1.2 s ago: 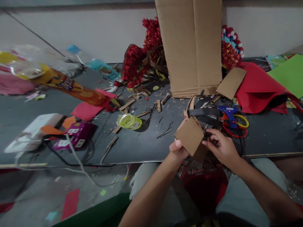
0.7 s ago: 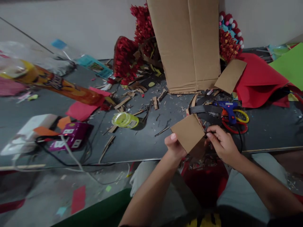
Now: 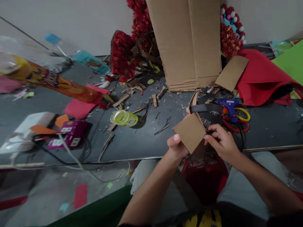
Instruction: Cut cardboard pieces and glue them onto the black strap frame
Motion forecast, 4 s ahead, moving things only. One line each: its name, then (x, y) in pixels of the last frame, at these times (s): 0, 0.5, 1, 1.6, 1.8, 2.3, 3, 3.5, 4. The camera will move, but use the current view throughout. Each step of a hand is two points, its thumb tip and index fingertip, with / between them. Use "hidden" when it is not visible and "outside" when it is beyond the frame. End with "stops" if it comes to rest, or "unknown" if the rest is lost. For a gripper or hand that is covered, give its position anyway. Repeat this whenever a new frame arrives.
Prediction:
black strap frame with cardboard pieces attached: (199, 122) (200, 123) (200, 121) (221, 111) (225, 112) (226, 108) (239, 94) (222, 103) (206, 115)
small plain cardboard square: (199, 151) (199, 151) (199, 151) (199, 151) (199, 151) (199, 151) (201, 144) (194, 145) (176, 133)
right hand: (203, 137)/(206, 133) (204, 136)/(207, 134) (205, 135)/(206, 130) (221, 125)/(220, 126) (227, 129)/(223, 130) (230, 119)/(229, 118) (243, 107)/(243, 109) (228, 114)/(227, 113) (213, 124)/(218, 127)

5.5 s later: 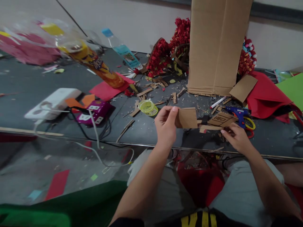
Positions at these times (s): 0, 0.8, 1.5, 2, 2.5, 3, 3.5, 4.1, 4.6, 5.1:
small plain cardboard square: (186, 118) (188, 109) (188, 116) (189, 117) (189, 116) (185, 118) (196, 123) (182, 112) (181, 111) (191, 115)
left hand: (176, 106)/(176, 112) (192, 118)/(187, 112) (191, 121)/(188, 116) (192, 123)/(191, 118) (193, 123)/(192, 122) (190, 128)/(189, 126) (198, 136)/(199, 135) (191, 123)/(188, 123) (187, 117)/(185, 117) (194, 122)/(194, 120)
right hand: (221, 131)/(223, 134) (218, 131)/(222, 136) (219, 130)/(219, 132) (220, 127)/(220, 128) (222, 129)/(226, 129) (211, 138)/(212, 134) (215, 134)/(210, 134) (196, 157)/(190, 164) (201, 137)/(203, 132) (202, 136)/(205, 128)

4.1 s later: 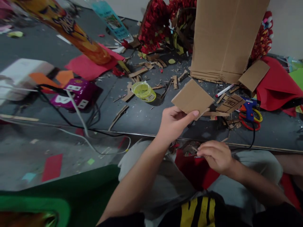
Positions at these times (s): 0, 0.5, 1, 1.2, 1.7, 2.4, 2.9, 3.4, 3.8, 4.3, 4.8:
black strap frame with cardboard pieces attached: (223, 110) (223, 110) (221, 112) (222, 110) (222, 110) (220, 112) (220, 112) (220, 108) (216, 107) (219, 104) (219, 104)
small plain cardboard square: (193, 99) (191, 97) (200, 103) (202, 105) (201, 104) (183, 107) (208, 130) (205, 118) (202, 115) (202, 115) (193, 103)
scissors with red and yellow handles: (251, 118) (251, 118) (251, 118) (251, 118) (251, 118) (251, 118) (250, 118) (268, 117) (287, 114) outside (275, 129)
blue hot glue gun: (249, 108) (249, 108) (249, 108) (249, 108) (249, 108) (249, 108) (249, 108) (266, 109) (273, 110) (261, 121) (261, 121)
left hand: (200, 112)/(196, 112) (195, 106)/(190, 105) (201, 112)/(199, 109) (202, 113)/(201, 112) (203, 114)/(199, 112) (196, 118)/(188, 112) (207, 129)/(210, 130) (201, 116)/(205, 116) (202, 116)/(203, 115) (205, 118)/(203, 117) (197, 110)/(193, 107)
right hand: (203, 150)/(197, 157) (208, 128)/(209, 122) (210, 128)/(213, 119) (211, 128)/(212, 117) (210, 128)/(209, 119) (255, 121)/(253, 118) (252, 122)/(247, 115) (267, 121)/(265, 114) (287, 120)/(282, 115) outside (262, 133)/(266, 119)

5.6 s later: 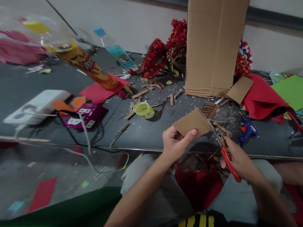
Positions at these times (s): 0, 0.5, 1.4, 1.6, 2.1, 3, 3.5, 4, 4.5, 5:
small plain cardboard square: (192, 124) (192, 125) (199, 132) (199, 132) (202, 135) (202, 135) (185, 122) (167, 114) stops
scissors with red and yellow handles: (223, 146) (223, 146) (225, 145) (224, 145) (225, 146) (225, 143) (250, 136) (300, 131) outside (294, 128)
blue hot glue gun: (248, 129) (248, 129) (248, 129) (248, 129) (248, 129) (248, 129) (248, 129) (248, 129) (250, 129) (242, 109)
left hand: (198, 130)/(191, 130) (197, 130)/(191, 132) (202, 137)/(199, 138) (202, 137)/(200, 136) (205, 139)/(202, 140) (206, 139)/(204, 139) (189, 127)/(178, 118) (171, 119)/(171, 119) (243, 141)/(238, 137) (234, 124)/(229, 126)
right hand: (223, 158)/(216, 145) (222, 155)/(219, 150) (218, 156)/(224, 150) (220, 152)/(225, 150) (220, 151)/(224, 150) (217, 149)/(226, 148) (238, 141)/(237, 140) (301, 131)/(277, 130) outside/(289, 129) (279, 127)/(273, 128)

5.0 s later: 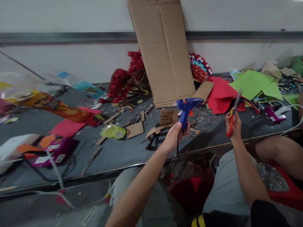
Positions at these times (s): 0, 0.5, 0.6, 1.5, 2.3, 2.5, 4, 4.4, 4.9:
scissors with red and yellow handles: (233, 112) (207, 120) (207, 119) (215, 116) (203, 123) (202, 123) (210, 120) (203, 124) (205, 122)
blue hot glue gun: (187, 108) (176, 111) (176, 112) (170, 110) (171, 111) stops
left hand: (182, 123)/(187, 125) (172, 128)/(181, 128) (173, 129)/(181, 129) (165, 128)/(175, 129) (168, 129)/(177, 130) stops
right hand: (226, 115)/(228, 116) (204, 124)/(211, 121) (204, 124)/(211, 122) (212, 121)/(220, 120) (201, 128)/(201, 131) (199, 127)/(201, 131) (215, 121)/(206, 129) (212, 126)/(202, 137) (211, 123)/(205, 135)

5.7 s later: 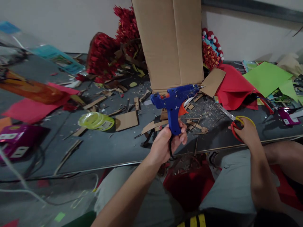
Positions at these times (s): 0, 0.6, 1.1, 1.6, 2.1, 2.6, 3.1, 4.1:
small plain cardboard square: (126, 120) (126, 120) (126, 120) (133, 118) (121, 111) (129, 122) (133, 122) (81, 122)
blue hot glue gun: (174, 102) (181, 104) (210, 122) (226, 107) (221, 109) (223, 110) (221, 110) (219, 113)
left hand: (169, 127)/(180, 128) (177, 131)/(186, 129) (204, 147)/(202, 137) (129, 122)/(131, 113) (120, 111)/(121, 111) (126, 122)/(126, 120) (130, 121)/(130, 121) (63, 122)/(88, 113)
right hand: (229, 126)/(236, 120) (235, 118)/(240, 116) (197, 134)/(194, 129) (219, 114)/(218, 110) (213, 116)/(214, 113) (214, 120)/(216, 114) (212, 121)/(214, 116) (209, 123)/(212, 116)

